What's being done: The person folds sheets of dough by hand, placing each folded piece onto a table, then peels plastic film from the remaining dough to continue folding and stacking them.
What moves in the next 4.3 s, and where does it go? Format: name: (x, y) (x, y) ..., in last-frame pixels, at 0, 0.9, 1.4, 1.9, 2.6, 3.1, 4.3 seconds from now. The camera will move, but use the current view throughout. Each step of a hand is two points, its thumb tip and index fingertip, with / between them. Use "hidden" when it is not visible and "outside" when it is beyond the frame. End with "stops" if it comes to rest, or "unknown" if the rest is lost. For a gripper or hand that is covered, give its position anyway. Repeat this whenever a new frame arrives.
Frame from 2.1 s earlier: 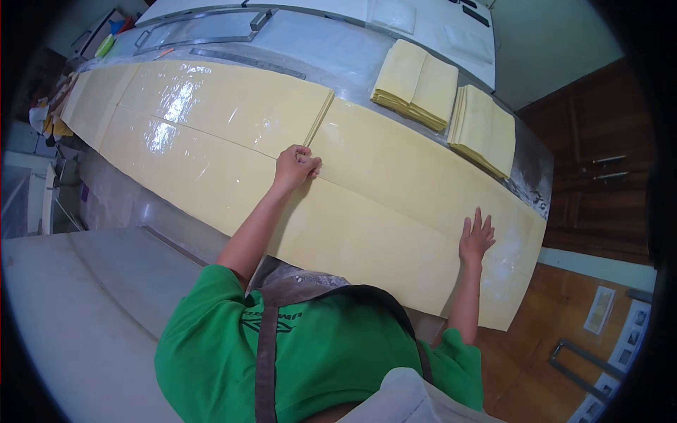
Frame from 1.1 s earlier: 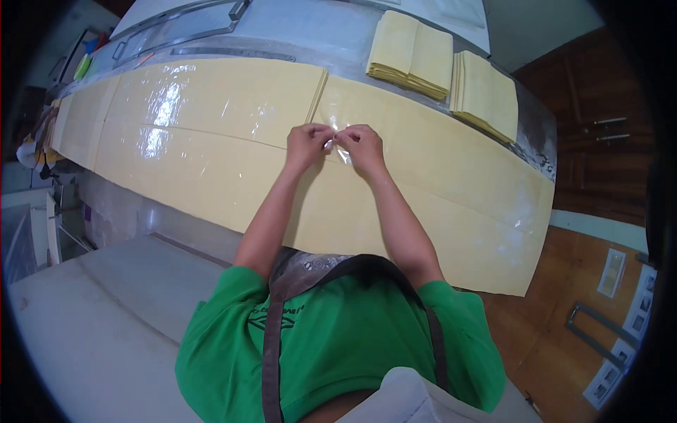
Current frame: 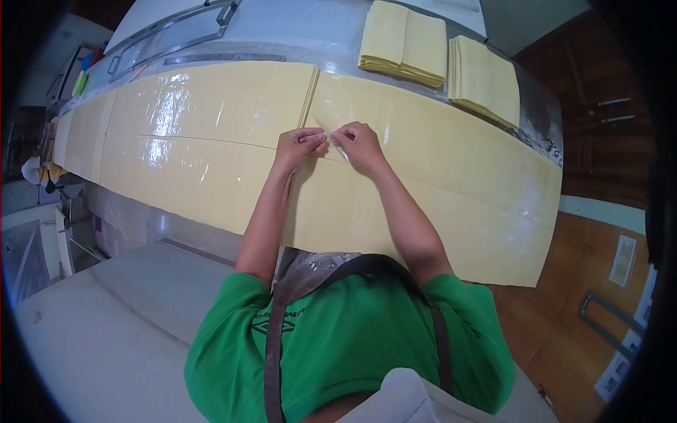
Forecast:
clear plastic film: (423, 143) (442, 146) (445, 146) (443, 145) (445, 145) (446, 147) (533, 227)
left hand: (324, 132)/(323, 130) (359, 89)/(349, 85) (360, 94)/(360, 92) (353, 86)/(343, 83) (345, 80)/(342, 76) (351, 94)/(358, 93) (499, 190)/(502, 171)
right hand: (335, 134)/(340, 135) (345, 113)/(346, 116) (360, 104)/(363, 106) (352, 101)/(353, 103) (369, 105)/(364, 110) (364, 113)/(365, 118) (586, 277)/(582, 274)

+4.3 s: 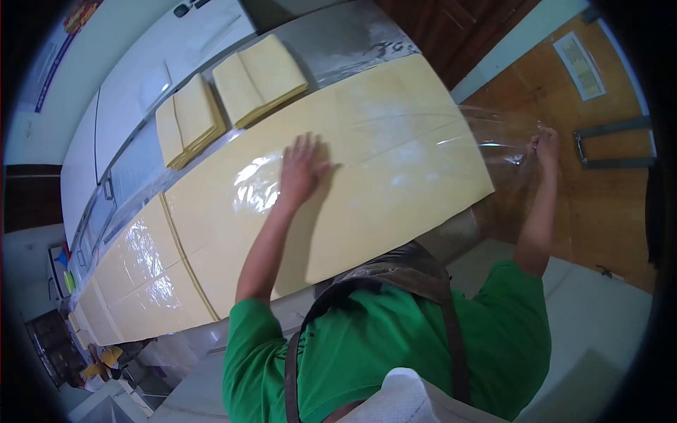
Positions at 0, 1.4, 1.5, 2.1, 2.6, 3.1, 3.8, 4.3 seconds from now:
clear plastic film: (407, 148) (334, 218) (333, 222) (299, 241) (351, 212) (364, 224) (322, 232) (253, 268)
long yellow dough sheet: (354, 217) (354, 217) (354, 217) (354, 217) (356, 206) (363, 211) (346, 209) (312, 227)
left hand: (320, 160)/(310, 141) (217, 246)/(219, 239) (216, 252)/(223, 249) (209, 287)/(195, 284) (303, 233)/(286, 219) (402, 196)/(395, 181) (393, 232)/(373, 195) (269, 235)/(283, 227)
right hand: (546, 129)/(540, 129) (423, 195)/(424, 172) (424, 192)/(423, 179) (408, 228)/(402, 220) (481, 169)/(488, 160) (452, 199)/(451, 194) (421, 185)/(432, 179) (306, 245)/(318, 226)

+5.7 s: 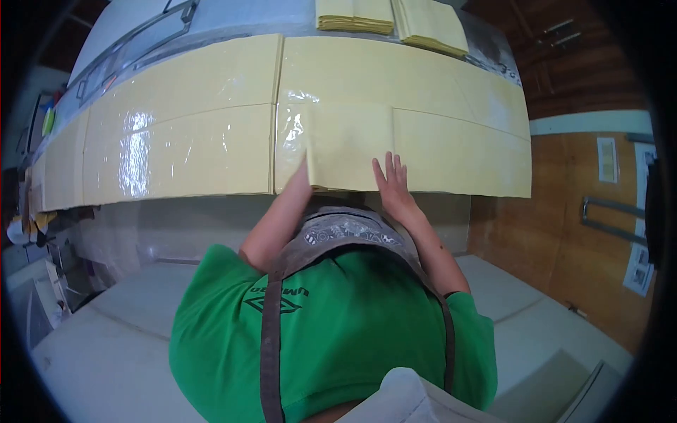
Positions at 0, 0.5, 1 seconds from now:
clear plastic film: (301, 143) (295, 140) (302, 128)
left hand: (315, 130)/(333, 126) (229, 151)/(246, 157) (310, 145)/(300, 141)
right hand: (386, 189)/(374, 160) (289, 189)/(285, 176) (348, 165)/(348, 160)

